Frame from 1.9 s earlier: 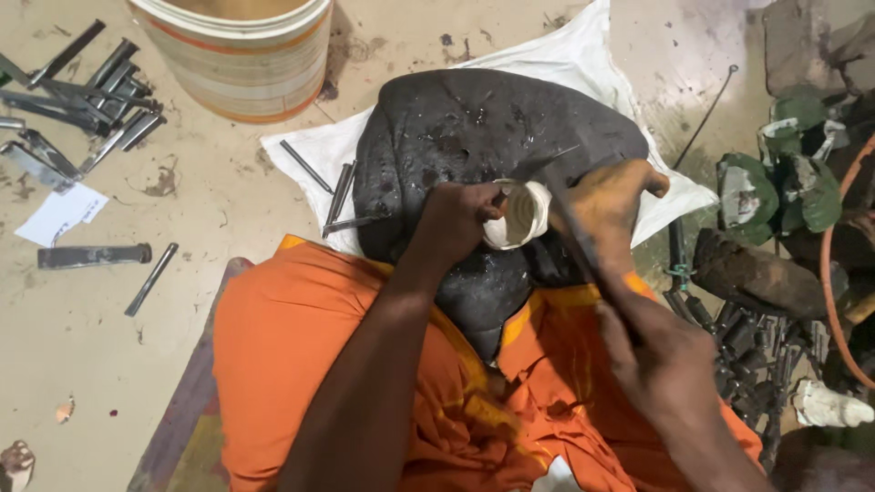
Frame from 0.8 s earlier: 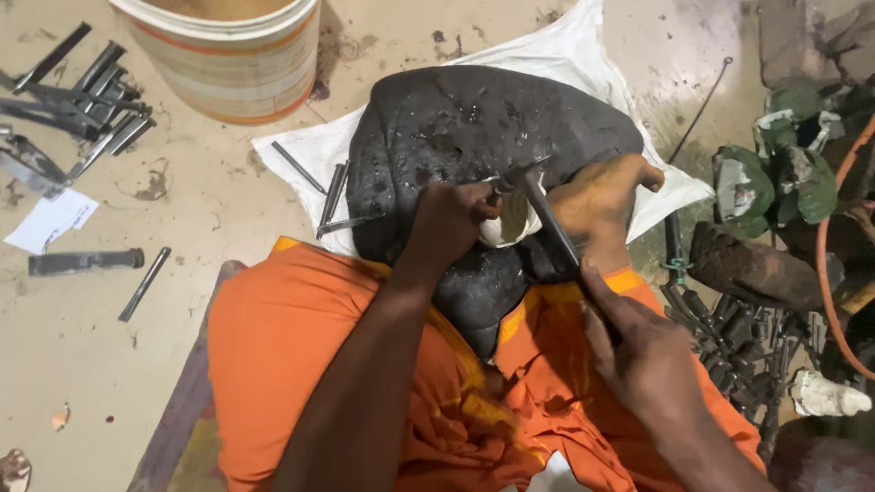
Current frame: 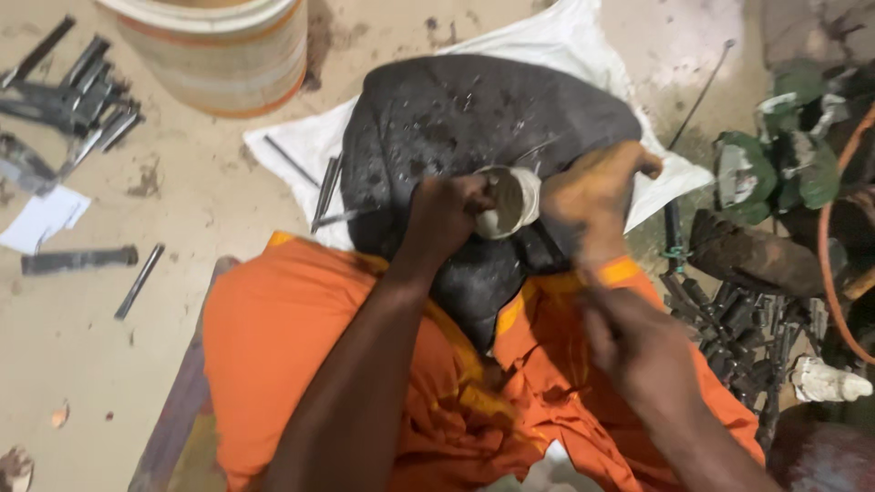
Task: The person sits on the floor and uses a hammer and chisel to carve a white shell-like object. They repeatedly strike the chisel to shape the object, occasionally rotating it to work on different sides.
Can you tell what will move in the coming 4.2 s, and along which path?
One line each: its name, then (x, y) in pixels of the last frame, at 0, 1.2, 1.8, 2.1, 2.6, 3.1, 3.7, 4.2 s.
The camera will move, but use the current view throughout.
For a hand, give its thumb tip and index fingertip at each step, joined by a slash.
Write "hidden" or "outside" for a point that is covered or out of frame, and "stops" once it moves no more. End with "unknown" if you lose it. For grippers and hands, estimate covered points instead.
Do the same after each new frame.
hammer with dark handle: (563, 239) (634, 260) (586, 236) (565, 245) (538, 240) (539, 246) (537, 241) (613, 256)
right hand: (602, 306)/(606, 269) (600, 320)/(630, 275) (595, 310)/(609, 270) (580, 315)/(580, 279) (573, 322)/(576, 278) (573, 321)/(575, 288) (564, 320)/(570, 275) (602, 319)/(627, 286)

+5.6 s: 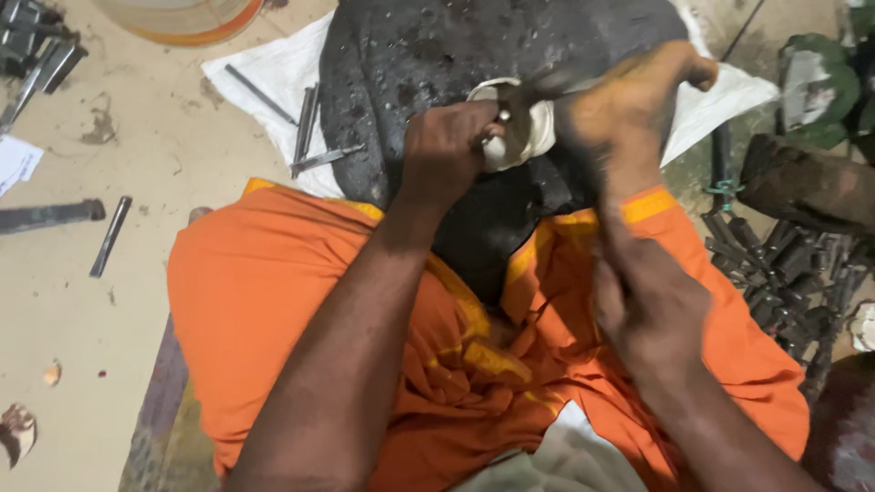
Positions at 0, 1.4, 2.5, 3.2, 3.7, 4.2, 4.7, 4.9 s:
hammer with dark handle: (588, 171) (568, 160) (583, 156) (588, 177) (602, 181) (614, 189) (653, 171) (569, 171)
right hand: (610, 255)/(618, 209) (623, 254)/(631, 194) (625, 242)/(638, 180) (618, 237)/(627, 175) (610, 245)/(617, 197) (607, 263)/(643, 208) (612, 258)/(623, 207) (603, 256)/(606, 193)

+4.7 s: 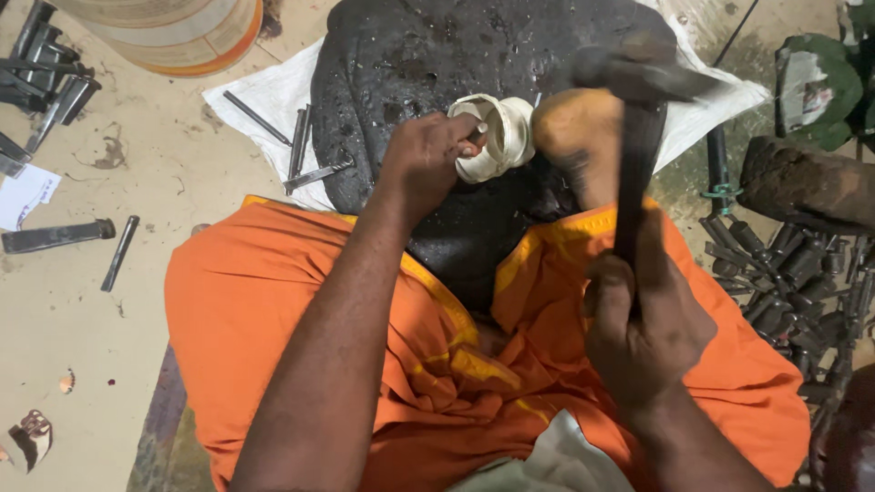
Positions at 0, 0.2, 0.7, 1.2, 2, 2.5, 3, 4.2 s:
hammer with dark handle: (634, 178) (552, 179) (526, 174) (616, 172) (640, 155) (638, 147) (603, 165) (523, 187)
right hand: (598, 264)/(606, 213) (589, 262)/(589, 200) (581, 263)/(581, 220) (596, 249)/(612, 184) (596, 250)/(596, 190) (598, 265)/(598, 229) (607, 254)/(602, 219) (572, 279)/(572, 253)

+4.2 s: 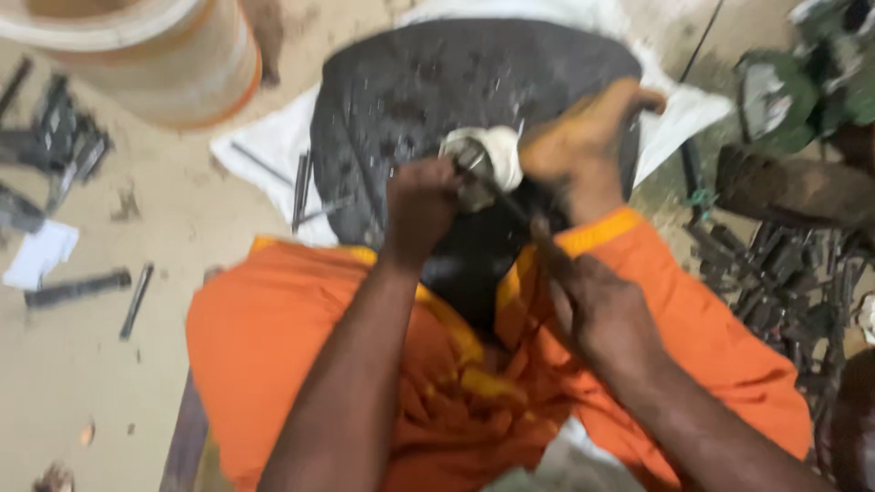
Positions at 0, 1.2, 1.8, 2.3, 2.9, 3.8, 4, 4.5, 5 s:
hammer with dark handle: (513, 209) (527, 316) (530, 304) (573, 215) (586, 199) (531, 194) (633, 207) (623, 194) (587, 212)
small steel chisel: (462, 165) (445, 145) (404, 157) (470, 154) (479, 155) stops
left hand: (466, 174)/(460, 175) (446, 141)/(448, 133) (410, 163)/(409, 142) (470, 157)/(470, 150) (455, 159)/(484, 153) (482, 165)/(473, 160) stops
right hand: (566, 292)/(563, 268) (535, 344)/(524, 331) (540, 346)/(539, 324) (584, 281)/(594, 229) (591, 270)/(600, 217) (586, 273)/(580, 217) (593, 263)/(603, 202) (597, 257)/(604, 214) (596, 273)/(605, 230)

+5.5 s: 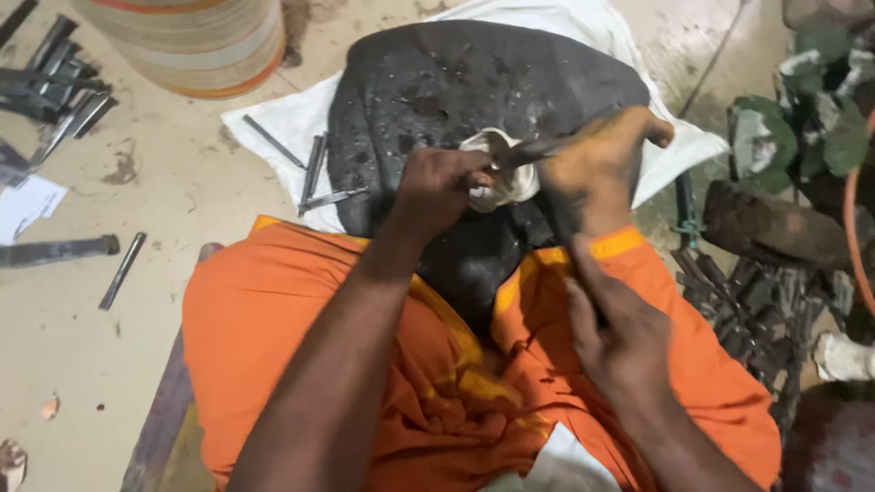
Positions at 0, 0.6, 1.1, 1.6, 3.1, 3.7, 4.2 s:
hammer with dark handle: (563, 219) (645, 214) (687, 224) (655, 202) (710, 166) (683, 177) (658, 161)
left hand: (490, 172)/(487, 160) (494, 173)/(495, 163) (492, 175)/(483, 168) (493, 171)/(485, 168) (495, 170)/(497, 167) stops
right hand: (588, 290)/(598, 250) (631, 280)/(664, 225) (605, 291)/(626, 240) (625, 274)/(655, 227) (647, 266)/(644, 211) (639, 262)/(640, 203) (638, 246)/(637, 187)

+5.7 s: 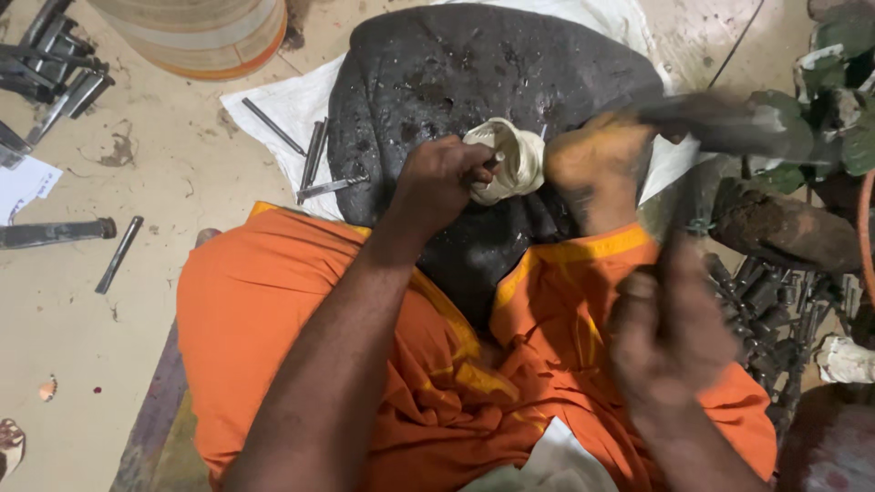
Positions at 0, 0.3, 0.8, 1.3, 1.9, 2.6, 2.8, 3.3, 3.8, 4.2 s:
hammer with dark handle: (684, 212) (676, 206) (635, 214) (568, 218) (611, 220) (546, 212) (696, 236) (566, 209) (552, 200) (609, 198)
right hand: (614, 277)/(638, 225) (608, 279)/(636, 221) (607, 282)/(629, 242) (593, 287)/(603, 253) (604, 285)/(626, 243) (598, 290)/(600, 249) (642, 286)/(672, 244) (619, 279)/(630, 234) (614, 286)/(608, 247) (597, 289)/(592, 242)

